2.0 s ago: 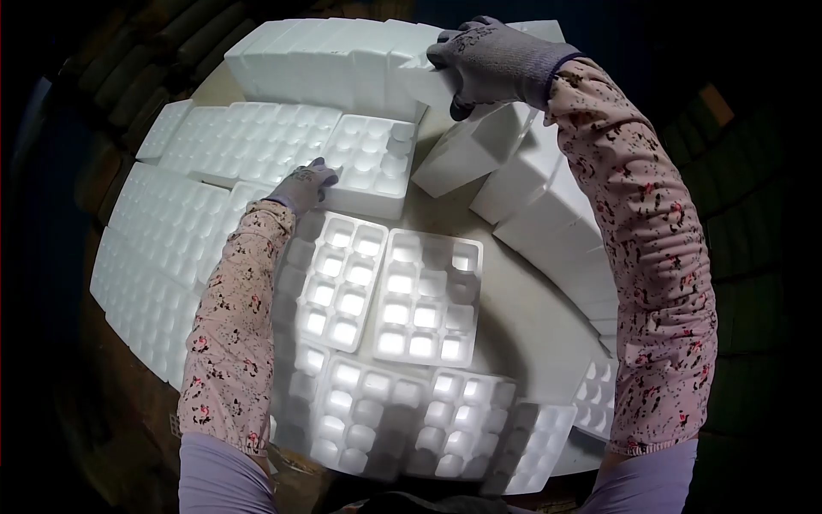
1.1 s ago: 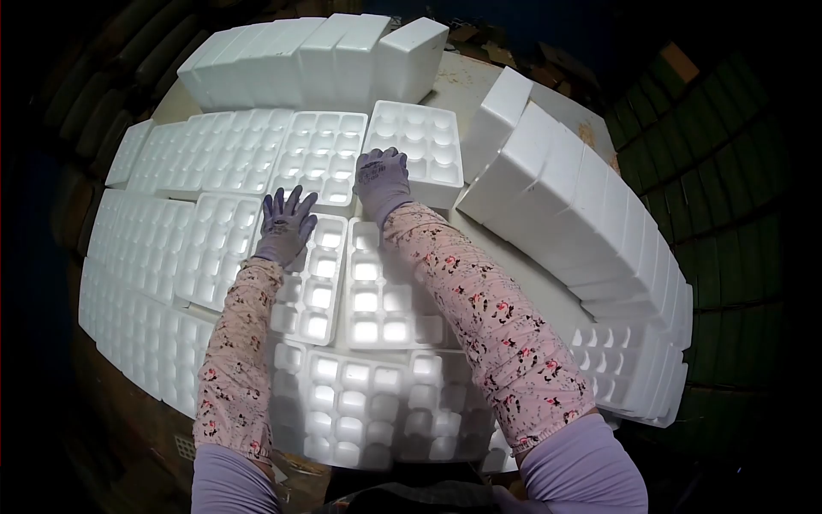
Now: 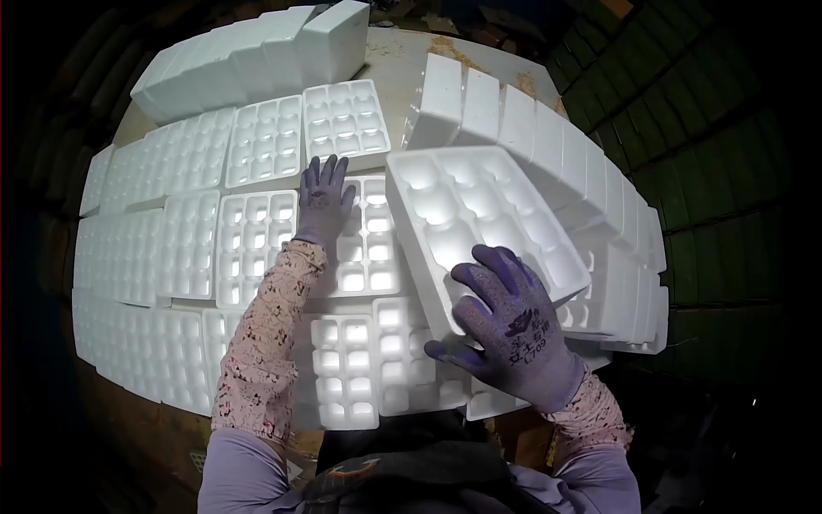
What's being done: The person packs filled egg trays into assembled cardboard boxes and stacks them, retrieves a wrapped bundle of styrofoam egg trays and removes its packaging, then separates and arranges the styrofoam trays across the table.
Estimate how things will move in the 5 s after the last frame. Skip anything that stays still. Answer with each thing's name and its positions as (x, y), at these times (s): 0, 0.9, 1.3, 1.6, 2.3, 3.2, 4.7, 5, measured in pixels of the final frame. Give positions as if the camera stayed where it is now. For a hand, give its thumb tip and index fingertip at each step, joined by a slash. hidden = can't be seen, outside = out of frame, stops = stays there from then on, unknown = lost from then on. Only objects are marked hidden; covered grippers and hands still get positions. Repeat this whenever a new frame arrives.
white foam egg tray: (482, 231) (451, 206) stops
white foam egg tray: (584, 293) (570, 281) (590, 417) (540, 290) (508, 232) stops
white foam egg tray: hidden hidden (586, 285) (586, 285) (586, 285) (541, 343) (589, 343) (589, 343)
white foam egg tray: hidden hidden (638, 308) (638, 308) (638, 308) (638, 308) (616, 364) (611, 360)
white foam egg tray: hidden hidden (656, 324) (656, 324) (656, 324) (656, 324) (678, 363) (680, 358)
left hand: (352, 192)/(347, 163) (484, 416)/(504, 389) (474, 403)/(493, 385) (475, 349)/(481, 334) (533, 321)/(541, 290) (527, 363)/(541, 338) (602, 407)/(622, 404) (611, 413)/(630, 402)
right hand: (440, 335)/(464, 296) (576, 306)/(607, 285) (570, 457)/(599, 450) (562, 334)/(556, 326) (602, 332)/(618, 301) (550, 411)/(566, 397) (644, 408)/(669, 406) (654, 408)/(677, 400)

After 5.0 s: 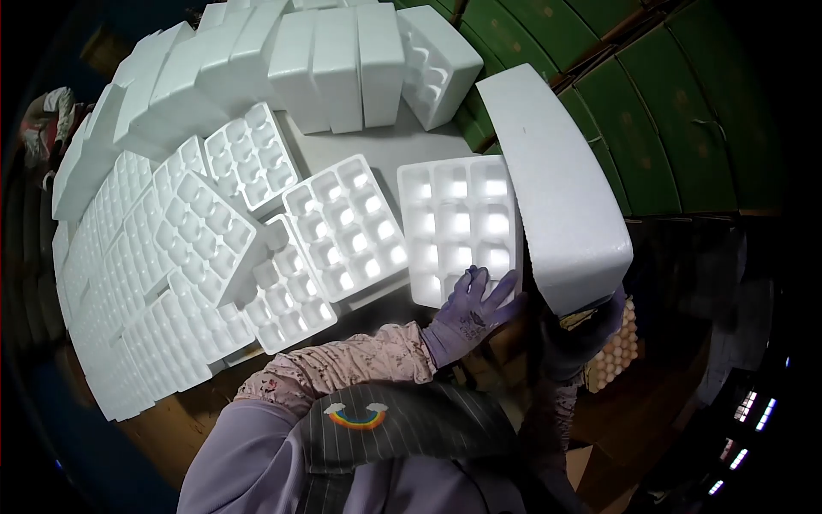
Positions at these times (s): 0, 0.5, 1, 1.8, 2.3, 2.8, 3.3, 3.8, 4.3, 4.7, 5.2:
white foam egg tray: (459, 231) (428, 189) (462, 220) stops
white foam egg tray: (560, 188) (549, 173) (321, 205) (219, 236) stops
white foam egg tray: (297, 71) (297, 71) (297, 71) (295, 63) (218, 85) (227, 137) stops
white foam egg tray: (338, 68) (338, 68) (338, 68) (332, 59) (307, 90) (307, 90) (320, 100) (330, 90) (330, 90) (330, 90) (330, 119)
white foam egg tray: (379, 64) (379, 64) (379, 64) (373, 48) (513, 96) (460, 165) (450, 183) (453, 191) (468, 160) (413, 97) (408, 106)
white foam egg tray: (438, 64) (438, 64) (438, 64) (438, 64) (438, 64) (438, 64) (438, 64) (438, 64) (384, 1) (174, 119) (172, 150)
left hand: (494, 314)/(521, 292) (457, 259)/(447, 217) (296, 348)/(293, 322) (286, 60)/(277, 76) (196, 173)/(193, 147) (315, 174)/(318, 149) (356, 167)/(356, 144) (363, 76)/(353, 69) (377, 13)/(377, 5) (168, 186)/(166, 142) (366, 181)/(349, 156)
right hand: (558, 299)/(610, 277) (593, 286)/(619, 258) (371, 272)/(366, 258) (370, 63)/(402, 49) (528, 199)/(547, 166) (487, 251)/(501, 221) (470, 261)/(476, 236) (463, 273)/(470, 264) (488, 242)/(480, 223) (401, 170)/(396, 158) (415, 151)/(414, 120)

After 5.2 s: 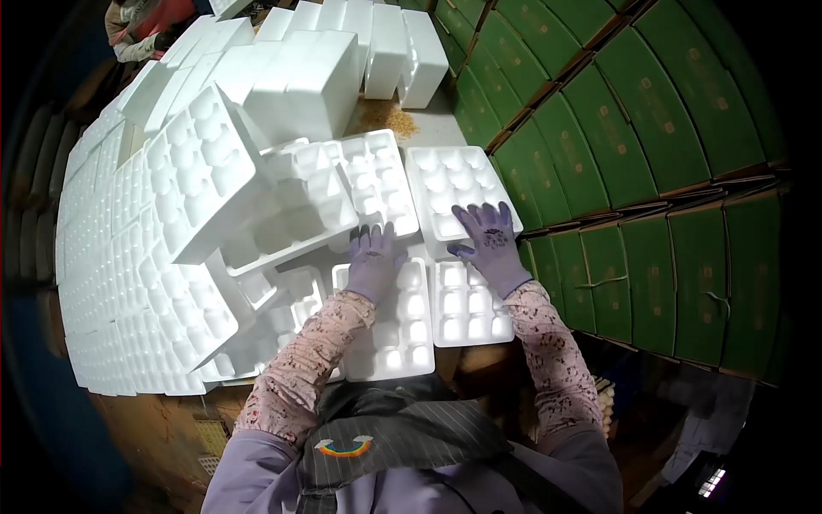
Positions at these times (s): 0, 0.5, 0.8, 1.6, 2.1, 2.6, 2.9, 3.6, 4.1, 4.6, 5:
white foam egg tray: (193, 302) (193, 302) (193, 302) (193, 302) (193, 302) (193, 302) (193, 302) (193, 302) (207, 288) stops
white foam egg tray: (257, 288) (257, 288) (257, 288) (257, 288) (257, 288) (257, 288) (257, 288) (257, 288) (255, 258) (248, 247) (250, 243)
white foam egg tray: (293, 208) (293, 208) (293, 208) (293, 208) (293, 208) (293, 208) (293, 208) (293, 208) (293, 208) (237, 214) (417, 137)
white foam egg tray: (460, 195) (443, 168) (444, 167) (444, 167) (444, 167) (444, 167) (444, 167) (444, 167) (444, 167) hidden hidden
white foam egg tray: (205, 173) (205, 173) (205, 173) (205, 173) (205, 173) (205, 173) (205, 173) (210, 168) (313, 174) (382, 199) (382, 199)
white foam egg tray: (384, 51) (384, 51) (384, 51) (374, 95) (350, 100) (340, 91) (342, 91) (311, 96) stops
white foam egg tray: (423, 59) (423, 59) (417, 50) (458, 79) (438, 95) (418, 82) stops
left hand: (400, 255)/(388, 226) (401, 248)/(397, 211) (338, 87)/(314, 55) (327, 108)/(360, 66) (339, 123)/(342, 116) (347, 115)/(346, 113) (346, 114)/(345, 111) (180, 225)/(152, 215) (166, 314)/(148, 289) (173, 319)/(162, 293) (186, 322)/(162, 293)
right hand: (455, 241)/(461, 210) (439, 216)/(439, 200) (422, 77)/(413, 42) (512, 75)/(495, 50) (496, 100)/(484, 81) (443, 83)/(435, 76) (442, 96)/(439, 96) (271, 167)/(287, 148) (390, 182)/(388, 175) (288, 263)/(269, 214) (418, 194)/(408, 158)

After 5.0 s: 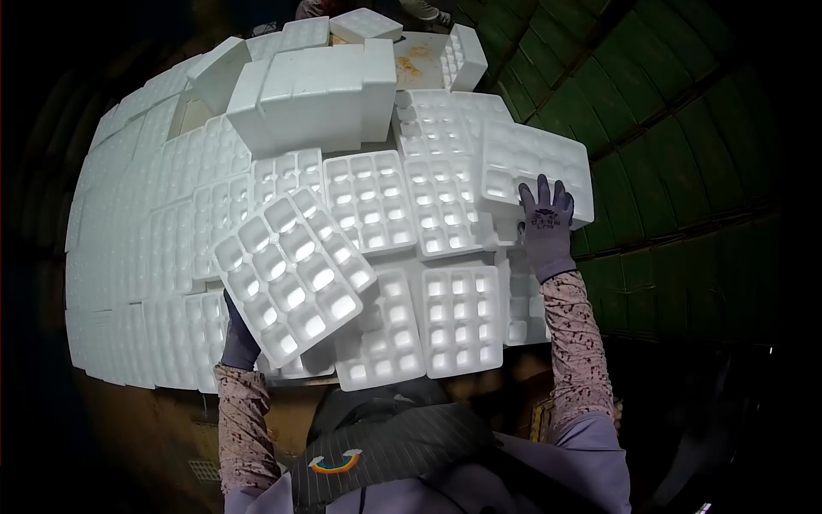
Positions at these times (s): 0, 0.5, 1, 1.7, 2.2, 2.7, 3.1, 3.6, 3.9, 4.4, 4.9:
white foam egg tray: (288, 279) (385, 228) (494, 183) (486, 167) stops
white foam egg tray: (339, 242) (434, 186) (521, 163) (533, 158) (533, 158) (533, 158) (533, 158) (533, 158) (533, 158) (533, 158) (525, 155)
white foam egg tray: (536, 173) (568, 140) stops
white foam egg tray: (249, 105) (249, 105) (249, 105) (210, 60) (311, 26) (277, 91) (293, 116) (283, 120) stops
white foam egg tray: (280, 100) (280, 100) (280, 100) (252, 52) (371, 26) (283, 55) (283, 55) (283, 55) (283, 55) (283, 55) hidden
white foam egg tray: (312, 99) (312, 99) (312, 99) (315, 48) (476, 57) (408, 71) stops
white foam egg tray: (344, 96) (344, 96) (344, 96) (332, 32) (484, 58) (514, 62) (382, 130) (336, 109) (334, 109) (351, 112) (352, 115)
left hand: (269, 311)/(242, 277) (313, 233)/(317, 216) (278, 122)/(253, 116) (192, 85)/(206, 86) (259, 81)/(268, 66) (257, 140)/(253, 134) (264, 147)/(271, 136) (262, 158)/(268, 152) (284, 168)/(284, 145) (284, 168)/(281, 146) (462, 214)/(476, 172)
right hand: (529, 216)/(527, 188) (469, 232)/(458, 200) (501, 152)/(505, 106) (344, 43)/(357, 60) (448, 126)/(463, 112) (486, 102)/(495, 100) (384, 189)/(372, 169) (309, 153)/(313, 151) (313, 142)/(325, 110) (315, 151)/(327, 130) (530, 246)/(525, 250)

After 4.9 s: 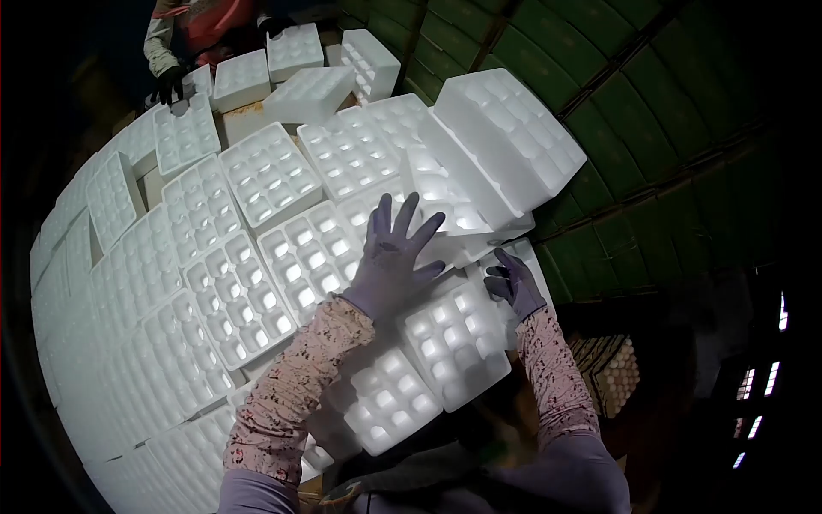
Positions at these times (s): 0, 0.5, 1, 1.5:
white foam egg tray: (439, 193) (411, 143) (352, 111) hidden
white foam egg tray: (475, 167) (445, 118) (368, 99) hidden
white foam egg tray: (514, 136) (498, 89) (406, 68) hidden
white foam egg tray: (485, 242) (487, 204) (399, 146) (407, 144)
left hand: (438, 264)/(439, 216) (410, 206)/(421, 186) (344, 198)/(345, 166) (332, 511)/(324, 512)
right hand: (504, 255)/(499, 258) (452, 201)/(448, 206) (406, 167)/(405, 156) (516, 416)/(509, 412)

